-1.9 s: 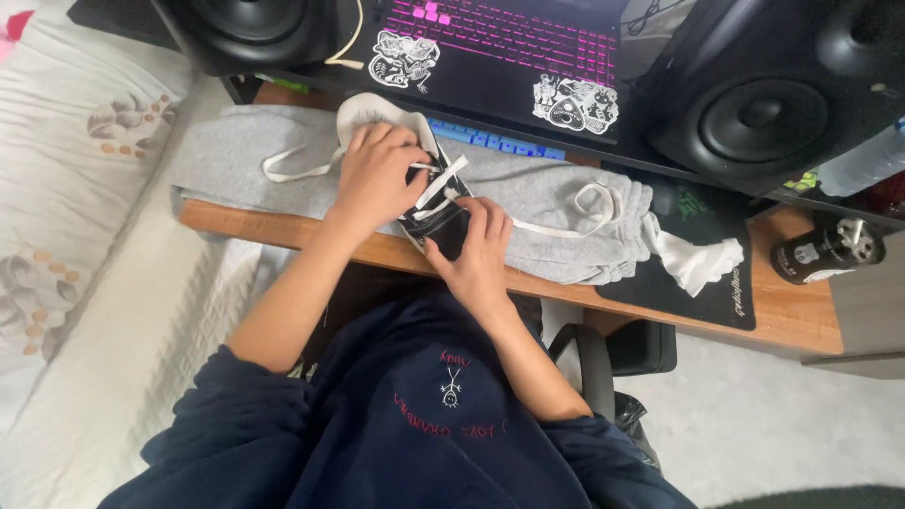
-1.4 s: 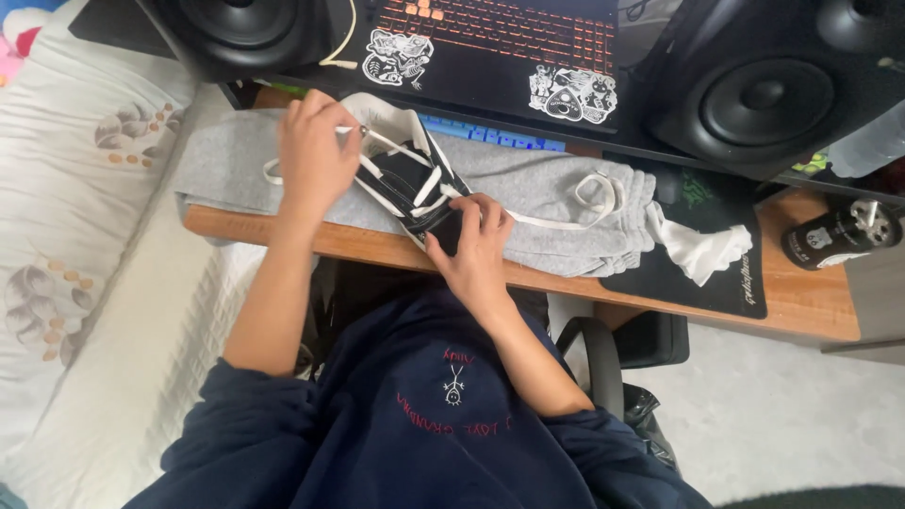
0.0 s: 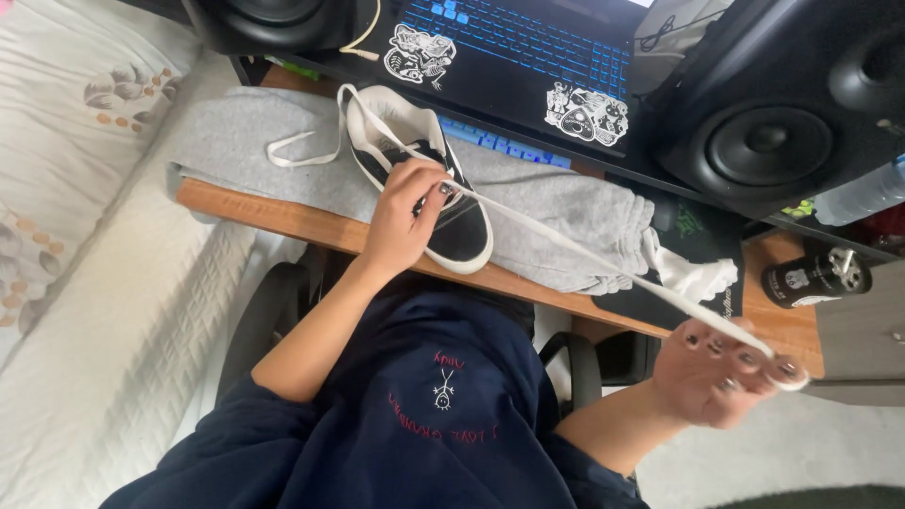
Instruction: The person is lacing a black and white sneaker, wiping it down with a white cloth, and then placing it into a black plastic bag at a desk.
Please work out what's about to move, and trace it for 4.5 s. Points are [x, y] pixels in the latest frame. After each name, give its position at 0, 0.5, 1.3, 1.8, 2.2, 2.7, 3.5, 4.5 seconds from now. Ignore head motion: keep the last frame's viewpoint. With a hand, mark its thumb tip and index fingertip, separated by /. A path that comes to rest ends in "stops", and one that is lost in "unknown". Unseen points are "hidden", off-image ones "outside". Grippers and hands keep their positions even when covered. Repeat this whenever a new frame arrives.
white shoelace: [566, 243] [525, 279] [454, 219] [441, 188] [441, 183] [433, 197] [442, 184] [444, 175]
left hand: [441, 186]/[452, 181] [382, 183]/[401, 153] [410, 194]/[408, 180] [408, 178]/[415, 171] [400, 180]/[414, 173] [398, 202]/[412, 178] [411, 205]/[412, 185] [429, 182]/[405, 189]
right hand: [724, 377]/[793, 371] [745, 226]/[758, 174] [456, 231]/[449, 220] [439, 207]/[431, 174] [438, 185]/[435, 180] [423, 193]/[420, 188] [410, 209]/[409, 205] [410, 211]/[410, 211]

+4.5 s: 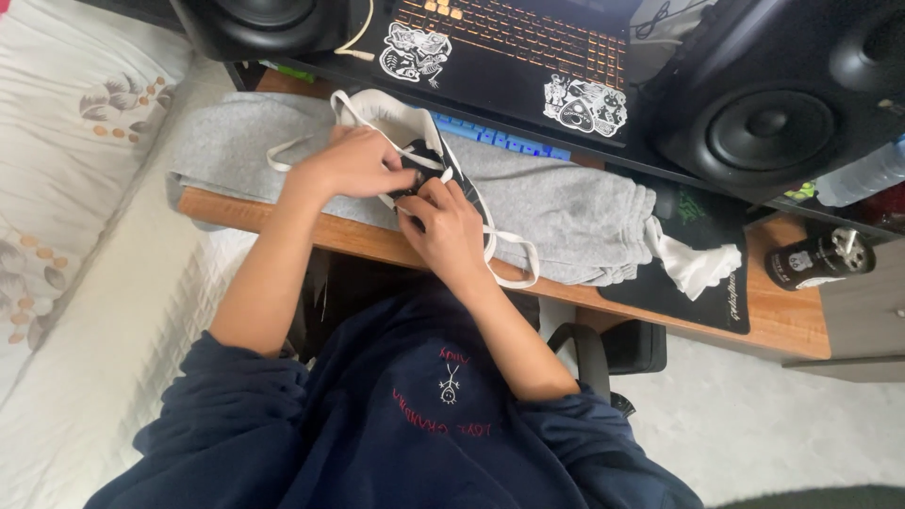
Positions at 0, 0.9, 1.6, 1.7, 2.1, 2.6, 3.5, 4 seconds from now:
white shoelace: [436, 173] [419, 178] [425, 187] [424, 187] [416, 189] [422, 203] [384, 162] [405, 182]
left hand: [422, 181]/[398, 188] [409, 156]/[404, 165] [427, 184]/[408, 179] [415, 184]/[402, 185] [396, 138]/[393, 144] [358, 99]/[353, 109] outside [378, 157]/[389, 161]
right hand: [404, 210]/[404, 210] [409, 211]/[417, 199] [431, 219]/[436, 214] [432, 220]/[435, 216] [434, 243]/[451, 249] [488, 249]/[492, 244] [444, 235]/[438, 210] [434, 239]/[422, 208]

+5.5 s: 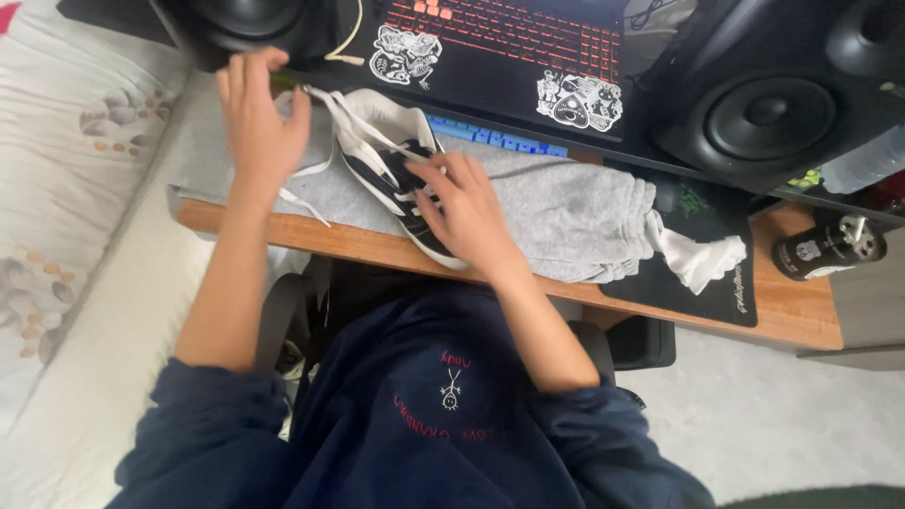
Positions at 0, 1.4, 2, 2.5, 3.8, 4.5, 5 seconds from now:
black and white sneaker: [403, 173] [418, 184] [426, 178] [426, 178] [422, 188] stops
white shoelace: [375, 141] [453, 113] [450, 180] [483, 190] [483, 202] [459, 203] [448, 209]
left hand: [293, 96]/[285, 61] [377, 140]/[382, 144] [395, 76]/[428, 62] [522, 267]/[520, 260] [419, 156]/[411, 164] stops
right hand: [419, 190]/[410, 165] [559, 135]/[581, 81] [577, 180]/[591, 148] [502, 193]/[508, 198] [505, 154]/[511, 157] [452, 148]/[452, 137] [439, 169]/[428, 159]

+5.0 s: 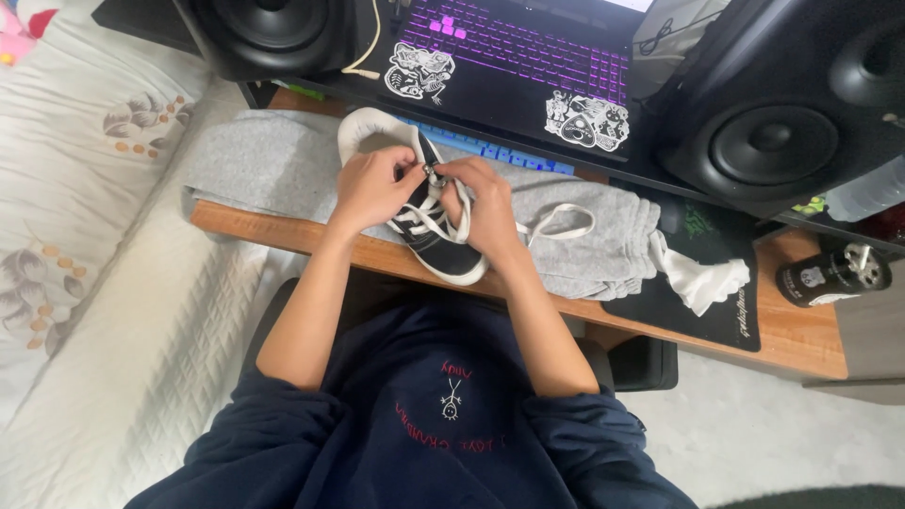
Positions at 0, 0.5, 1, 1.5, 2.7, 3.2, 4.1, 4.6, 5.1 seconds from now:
black and white sneaker: [423, 201] [421, 200] [420, 199] [425, 196] [422, 195] [425, 194] [416, 194] [413, 190] [409, 189]
white shoelace: [452, 219] [452, 218] [452, 215] [452, 211] [438, 187] [452, 206] [440, 209] [427, 173] [411, 161]
left hand: [427, 170]/[415, 178] [426, 168]/[420, 174] [426, 169]/[420, 172] [425, 175]/[420, 168] [351, 130]/[358, 130] [400, 163]/[395, 134] [367, 124]/[370, 133] [275, 105]/[267, 113] [148, 75]/[158, 87]
right hand: [445, 180]/[435, 169] [437, 174]/[439, 165] [444, 165]/[441, 161] [444, 167]/[440, 163] [478, 164]/[459, 161] [473, 169]/[463, 150] [475, 178]/[457, 174] [444, 196]/[462, 150] [442, 197]/[449, 171]

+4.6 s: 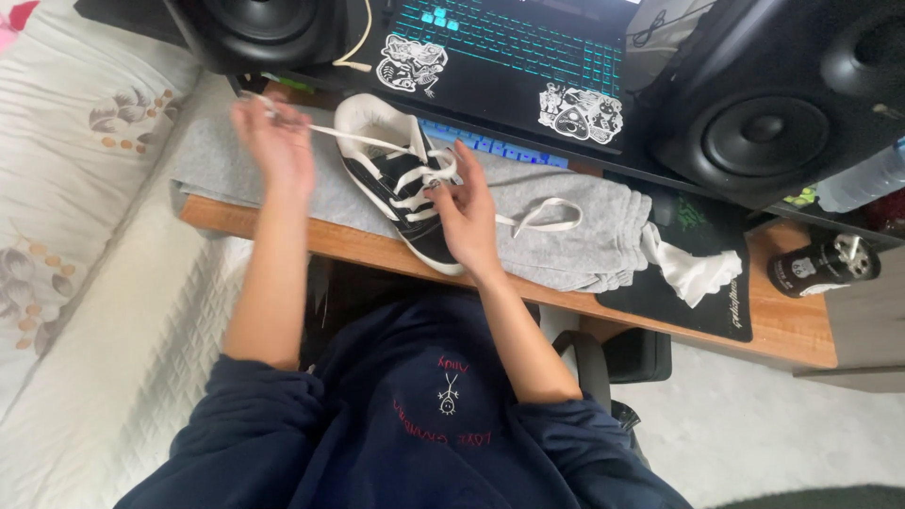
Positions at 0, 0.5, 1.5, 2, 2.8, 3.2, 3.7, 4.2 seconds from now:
white shoelace: [420, 167] [404, 155] [477, 199] [514, 195] [408, 211] [379, 203] [379, 198] [381, 191]
left hand: [265, 98]/[257, 106] [134, 68]/[145, 79] [483, 278]/[495, 246] [432, 316]/[430, 338] [364, 204]/[378, 190] [367, 202]/[373, 191] [363, 197]/[368, 186] [366, 187]/[368, 178]
right hand: [437, 189]/[455, 143] [436, 190]/[442, 164] [538, 238]/[517, 225] [589, 219]/[597, 193] [472, 192]/[486, 193] [402, 181]/[391, 176] stops

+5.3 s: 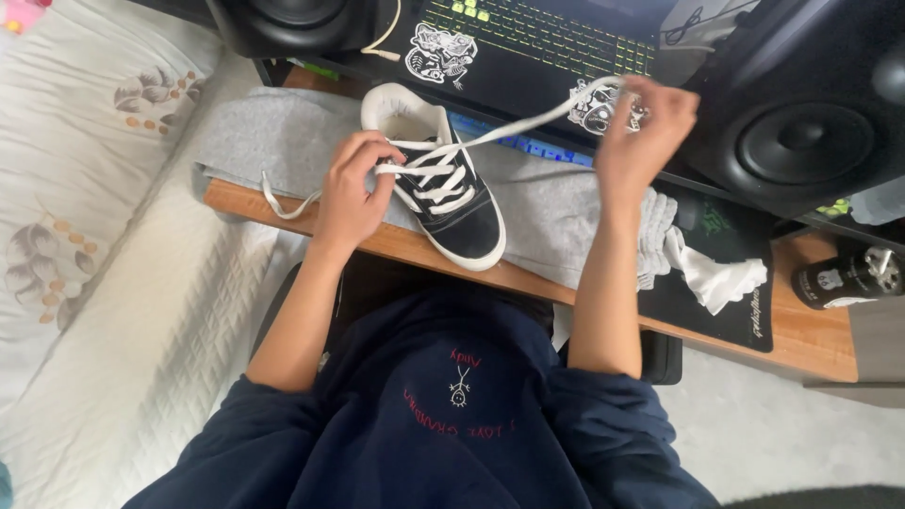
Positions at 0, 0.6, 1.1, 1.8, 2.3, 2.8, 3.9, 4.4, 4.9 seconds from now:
black and white sneaker: [434, 177] [433, 176] [438, 175] [444, 176] [435, 178] [439, 179] [453, 204] stops
white shoelace: [445, 156] [429, 175] [440, 169] [489, 157] [459, 175] [461, 188] stops
left hand: [383, 169]/[400, 163] [385, 170]/[398, 154] [395, 176]/[401, 150] [451, 111]/[420, 139] [424, 124]/[428, 140] [437, 132]/[438, 144] [450, 147]/[450, 149] stops
right hand: [632, 91]/[622, 79] [437, 166]/[445, 160] [510, 136]/[514, 129] [666, 89]/[611, 104] [523, 108]/[498, 142] [482, 124]/[483, 134] [468, 141]/[467, 131] stops

